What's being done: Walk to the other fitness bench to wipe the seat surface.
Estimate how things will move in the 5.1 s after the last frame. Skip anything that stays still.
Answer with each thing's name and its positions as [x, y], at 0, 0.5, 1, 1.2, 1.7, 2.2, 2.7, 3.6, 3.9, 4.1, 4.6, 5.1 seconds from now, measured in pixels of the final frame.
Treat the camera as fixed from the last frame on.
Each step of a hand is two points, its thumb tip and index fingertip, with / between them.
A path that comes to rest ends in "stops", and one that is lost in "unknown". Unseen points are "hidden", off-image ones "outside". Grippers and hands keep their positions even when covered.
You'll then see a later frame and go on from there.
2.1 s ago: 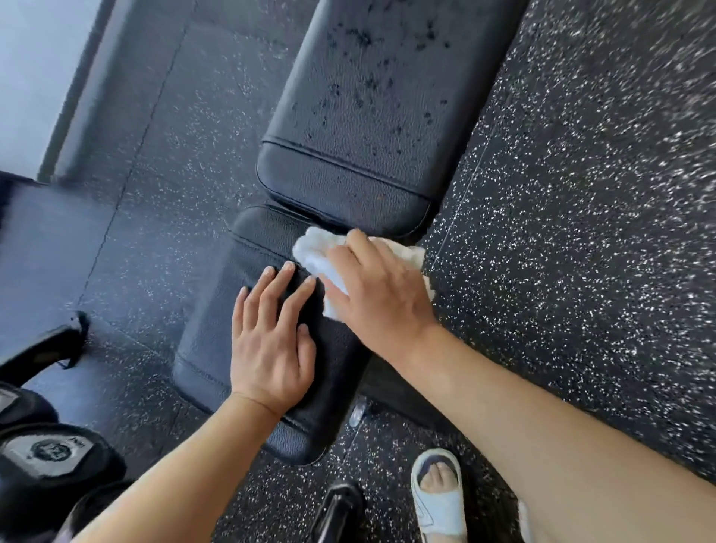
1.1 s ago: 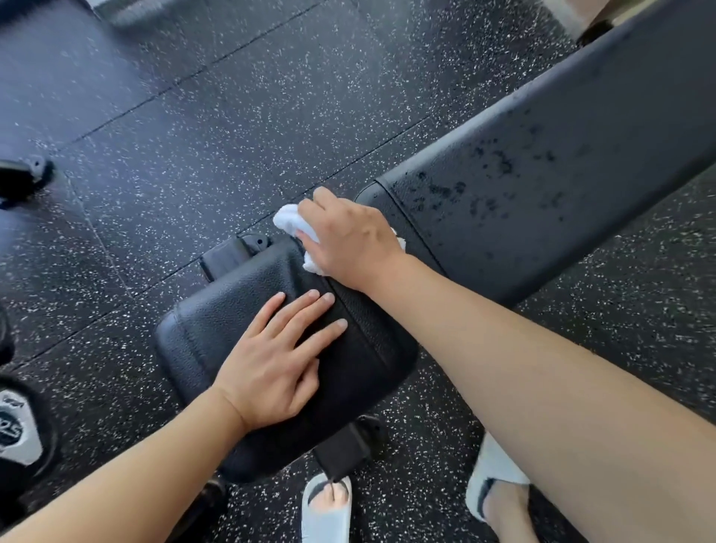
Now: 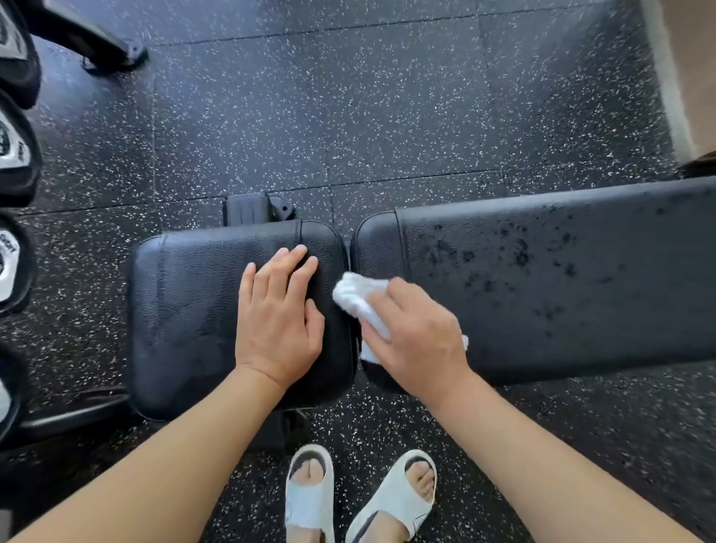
white cleaning cloth: [370, 309] [359, 210] [341, 245] [382, 247] [422, 254] [439, 209] [520, 242] [423, 238] [507, 329] [491, 214] [528, 326] [580, 306]
left hand: [308, 301]/[307, 260] [307, 301]/[306, 260] [308, 301]/[307, 259] [318, 303]/[318, 263] [385, 320]/[386, 277] [384, 321]/[387, 276] [384, 318]/[386, 275] stops
right hand: [373, 308]/[385, 313] [358, 205]/[369, 208] [337, 242]/[351, 245] [378, 242]/[395, 242] [421, 255]/[435, 258] [435, 201]/[447, 205] [519, 236]/[522, 237] [423, 239]/[432, 238] [512, 323]/[507, 318] [489, 209]/[499, 214] [534, 321]/[533, 323] [580, 305]/[585, 306]

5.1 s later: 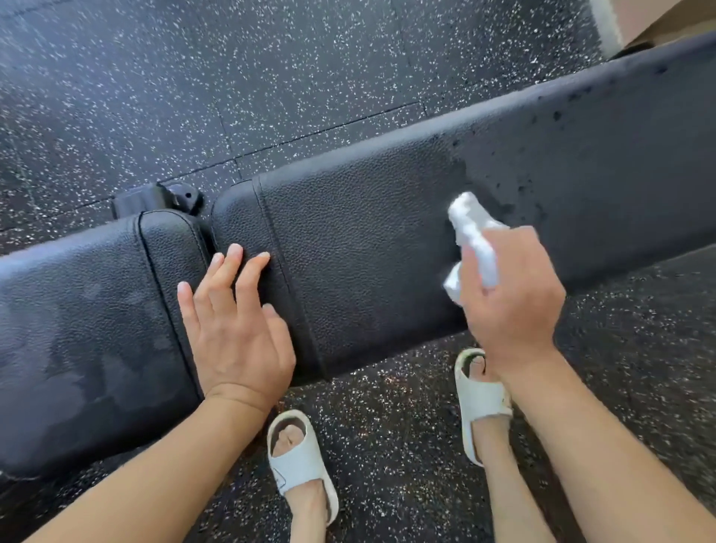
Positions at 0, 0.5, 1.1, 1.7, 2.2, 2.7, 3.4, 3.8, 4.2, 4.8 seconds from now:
white cleaning cloth: [475, 245] [335, 301] [269, 219] [355, 166] [436, 120] [528, 110] [467, 173] [480, 189] [448, 163] [500, 244]
left hand: [264, 307]/[251, 253] [264, 305]/[251, 256] [264, 309]/[252, 260] [347, 206]/[323, 174] [346, 214]/[323, 171] [344, 217]/[322, 173] stops
right hand: [474, 245]/[483, 243] [344, 301]/[348, 296] [278, 229]/[290, 223] [357, 179]/[367, 172] [437, 131]/[439, 114] [530, 123]/[540, 110] [461, 158]/[475, 164] [481, 184]/[490, 189] [446, 157]/[466, 163] [505, 221]/[516, 249]

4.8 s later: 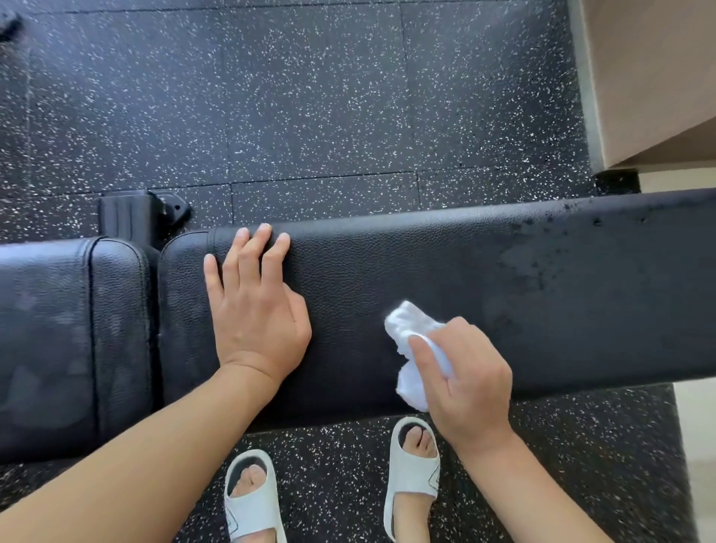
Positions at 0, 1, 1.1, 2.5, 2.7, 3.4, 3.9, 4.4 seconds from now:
white cleaning cloth: [417, 348] [343, 247] [325, 222] [326, 310] [383, 319] [371, 276] [477, 281] [370, 195]
right hand: [424, 330]/[433, 356] [341, 232]/[361, 246] [313, 211]/[340, 215] [323, 307]/[340, 314] [385, 312]/[398, 320] [370, 267]/[388, 276] [477, 276]/[484, 287] [366, 185]/[383, 187]

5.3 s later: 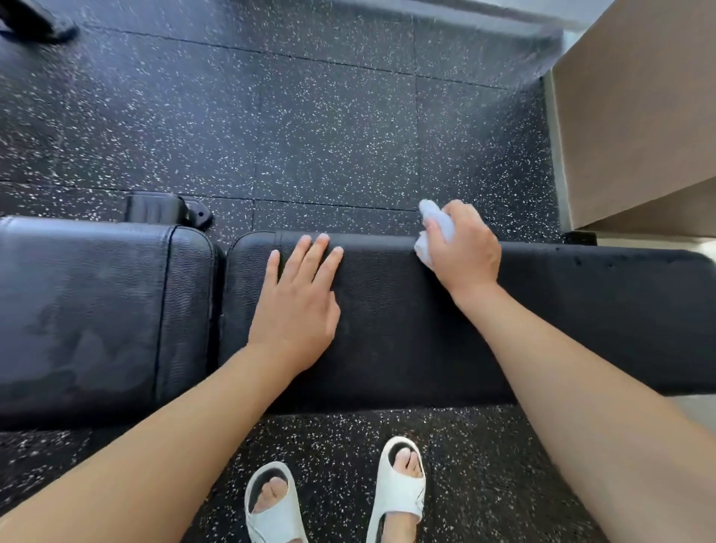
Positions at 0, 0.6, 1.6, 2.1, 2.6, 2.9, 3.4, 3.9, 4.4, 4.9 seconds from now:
white cleaning cloth: [435, 231] [275, 345] [498, 257] [520, 369] [522, 287] [576, 351] [513, 290] [535, 228] [572, 235] [461, 243]
left hand: [328, 295]/[333, 250] [250, 407]/[259, 366] [357, 384]/[367, 360] [462, 356]/[453, 309] [498, 337]/[490, 300] [492, 338]/[490, 301] [487, 342]/[480, 307] [486, 342]/[484, 302] [486, 344]/[483, 304] [488, 343]/[473, 307]
right hand: [433, 218]/[445, 226] [272, 344]/[295, 350] [495, 253]/[507, 249] [522, 364]/[528, 372] [523, 285]/[532, 288] [579, 345]/[584, 356] [516, 291]/[520, 294] [540, 220]/[546, 225] [577, 225]/[583, 237] [461, 239]/[461, 230]

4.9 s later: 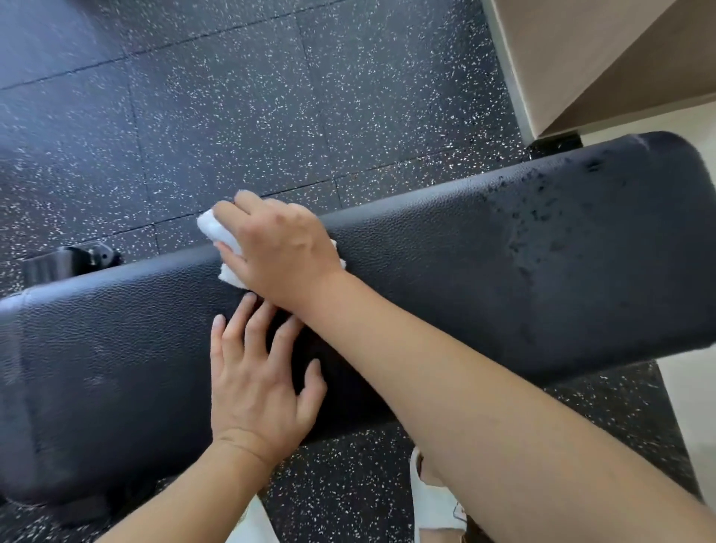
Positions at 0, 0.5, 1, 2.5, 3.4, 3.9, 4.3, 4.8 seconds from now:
white cleaning cloth: [229, 242] [379, 197] [410, 209] [450, 277] [379, 296] [498, 242] [501, 349] [497, 193]
left hand: [311, 358]/[293, 314] [312, 358]/[300, 306] [313, 359]/[302, 306] [306, 361]/[299, 308] [305, 360]/[298, 307] [305, 362]/[302, 312] [410, 296]/[428, 249] [444, 281]/[450, 238]
right hand: [219, 239]/[228, 224] [380, 186]/[397, 193] [403, 203]/[425, 208] [446, 274]/[463, 275] [375, 298]/[394, 295] [494, 243]/[510, 241] [498, 348]/[510, 353] [494, 188]/[510, 187]

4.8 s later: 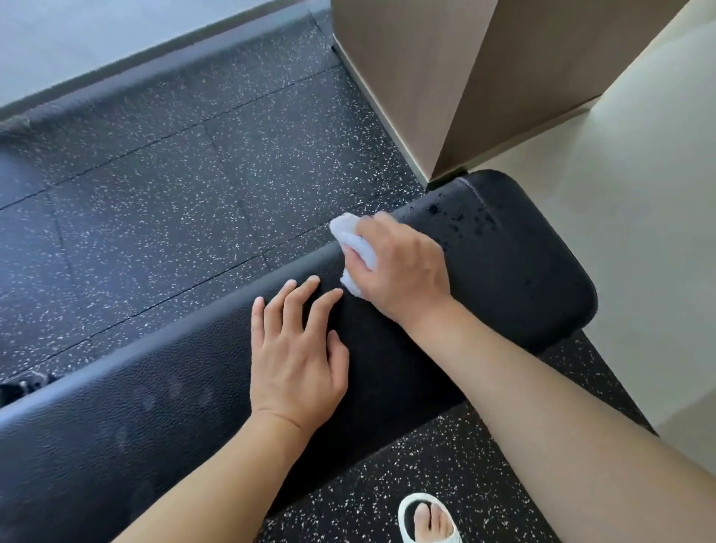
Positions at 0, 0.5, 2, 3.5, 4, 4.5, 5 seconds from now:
white cleaning cloth: [356, 249] [405, 341] [463, 326] [534, 273] [380, 213] [424, 240] [236, 331]
left hand: [330, 335]/[330, 295] [330, 336]/[329, 294] [328, 338]/[324, 296] [330, 335]/[322, 297] [330, 333]/[325, 295] [330, 339]/[333, 298] [137, 451]/[147, 392]
right hand: [351, 246]/[365, 241] [398, 341]/[415, 342] [461, 319]/[472, 324] [531, 269]/[541, 268] [376, 206]/[385, 203] [419, 234]/[436, 242] [232, 332]/[250, 337]

